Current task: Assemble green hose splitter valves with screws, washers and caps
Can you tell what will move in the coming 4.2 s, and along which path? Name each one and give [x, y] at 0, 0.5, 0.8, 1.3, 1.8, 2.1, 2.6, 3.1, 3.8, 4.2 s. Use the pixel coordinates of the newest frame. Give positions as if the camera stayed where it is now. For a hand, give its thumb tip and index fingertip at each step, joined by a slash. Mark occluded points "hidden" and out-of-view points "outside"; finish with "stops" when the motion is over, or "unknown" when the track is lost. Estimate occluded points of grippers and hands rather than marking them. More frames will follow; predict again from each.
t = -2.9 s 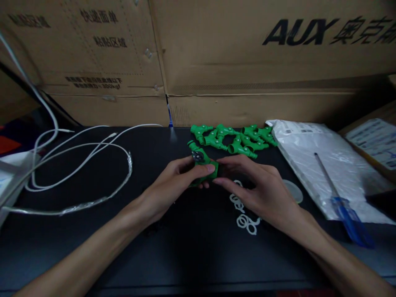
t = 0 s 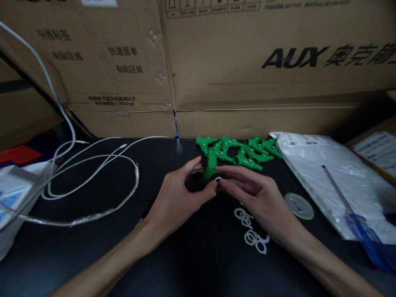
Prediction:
green Y-shaped hose splitter with black cap and knobs: [210, 167] [209, 170] [210, 170] [217, 172] [216, 173] [215, 176] [214, 179] [217, 163] [220, 172] [219, 177]
white ring washer: [218, 180] [215, 185] [214, 185] [219, 182] [217, 183] [217, 184] [216, 185] [224, 174] [223, 177] [216, 179]
left hand: [218, 182]/[207, 156] [212, 187]/[204, 153] [213, 186]/[206, 154] [222, 182]/[215, 156] [218, 183]/[219, 159] [217, 185]/[220, 164] [219, 183]/[221, 164] [221, 178]/[213, 150] [221, 182]/[217, 157] [217, 179]/[218, 163]
right hand: [220, 185]/[215, 171] [217, 191]/[213, 176] [218, 191]/[214, 174] [218, 193]/[211, 168] [218, 193]/[210, 170] [220, 193]/[209, 171] [217, 193]/[208, 170] [225, 182]/[218, 156] [220, 188]/[215, 161] [223, 187]/[215, 168]

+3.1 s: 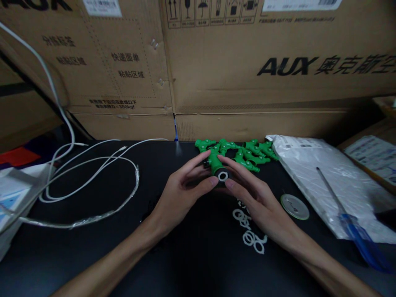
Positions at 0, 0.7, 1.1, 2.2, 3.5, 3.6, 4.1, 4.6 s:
green Y-shaped hose splitter with black cap and knobs: [216, 165] [219, 174] [218, 179] [217, 179] [207, 179] [206, 179] [208, 180] [212, 185]
white ring washer: [223, 176] [222, 178] [215, 180] [216, 181] [213, 176] [212, 176] [219, 181] [222, 187]
left hand: [219, 180]/[212, 153] [220, 183]/[216, 159] [216, 180]/[217, 165] [219, 182]/[217, 167] [215, 186]/[216, 169] [213, 185]/[216, 169] [215, 190]/[223, 174] [216, 193]/[226, 179]
right hand: [224, 183]/[217, 158] [219, 190]/[214, 164] [222, 189]/[214, 169] [224, 189]/[213, 169] [224, 182]/[215, 169] [222, 185]/[215, 173] [222, 184]/[218, 173] [221, 188]/[222, 180]

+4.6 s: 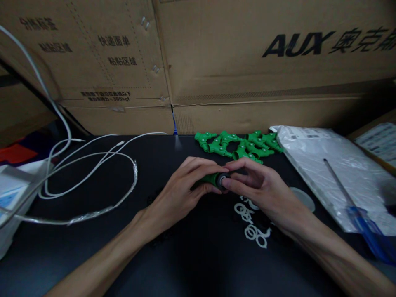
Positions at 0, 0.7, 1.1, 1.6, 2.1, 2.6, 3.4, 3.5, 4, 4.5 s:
green Y-shaped hose splitter with black cap and knobs: [212, 179] [212, 180] [209, 171] [222, 178] [231, 170] [226, 176] [225, 178] [225, 179] [225, 176] [228, 176]
white ring washer: [223, 181] [220, 173] [218, 169] [223, 177] [220, 166] [215, 176] [214, 179] [215, 178] [216, 175] [217, 175]
left hand: [217, 187]/[227, 173] [217, 188]/[227, 173] [219, 181]/[223, 161] [217, 182]/[233, 163] [217, 174]/[220, 160] [216, 175]/[214, 171] [216, 177]/[209, 179] [217, 177]/[209, 178] [219, 175]/[212, 178] [220, 175]/[212, 176]
right hand: [222, 182]/[223, 173] [221, 183]/[224, 176] [220, 189]/[214, 162] [218, 190]/[216, 164] [228, 177]/[219, 158] [230, 179]/[215, 166] [227, 183]/[213, 170] [225, 184]/[213, 169] stops

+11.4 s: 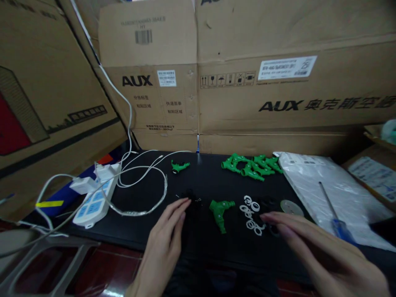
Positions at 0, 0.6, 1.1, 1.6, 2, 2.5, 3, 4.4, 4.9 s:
small black valve knob: hidden [197, 198] [222, 181] [224, 185] [227, 184] [216, 185] [205, 198] [228, 199] [229, 201]
blue-handled screwdriver: [336, 219] [336, 219] [336, 219] [336, 219] [336, 219] [336, 219] [336, 219] [336, 220] [359, 219]
left hand: [184, 212]/[193, 196] [194, 197]/[200, 194] [216, 183]/[218, 182] [223, 180]/[221, 181] [224, 187]/[225, 182] [218, 186]/[218, 186] [205, 201]/[207, 198] [225, 198]/[231, 200] [226, 200]/[231, 201]
right hand: [286, 248]/[273, 227] [227, 182]/[224, 185] [227, 188]/[220, 178] [225, 190]/[224, 184] [227, 189]/[228, 182] [226, 202]/[222, 195] [224, 206]/[220, 201] [335, 233]/[355, 241] [364, 233]/[380, 237]

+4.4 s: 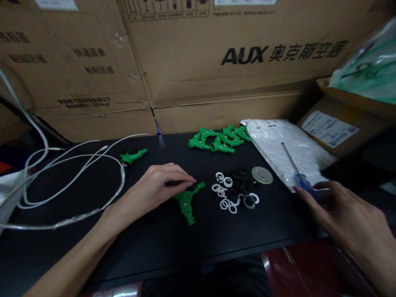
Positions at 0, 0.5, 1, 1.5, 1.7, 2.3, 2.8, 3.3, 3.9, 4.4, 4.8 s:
blue-handled screwdriver: [299, 176] [320, 170] [284, 153] [208, 115] [211, 117] [209, 115] [169, 121] [189, 118] [188, 116] [192, 118] [178, 112]
left hand: [190, 185]/[198, 185] [192, 187]/[198, 187] [192, 189]/[195, 186] [193, 190]/[193, 188] [193, 191]/[192, 189] [193, 189]/[192, 188] [193, 189]/[193, 188] [193, 192]/[194, 185] [195, 193]/[192, 188] [195, 193]/[192, 188] [192, 192]/[195, 185]
right hand: [300, 189]/[315, 191] [326, 183]/[335, 182] unknown

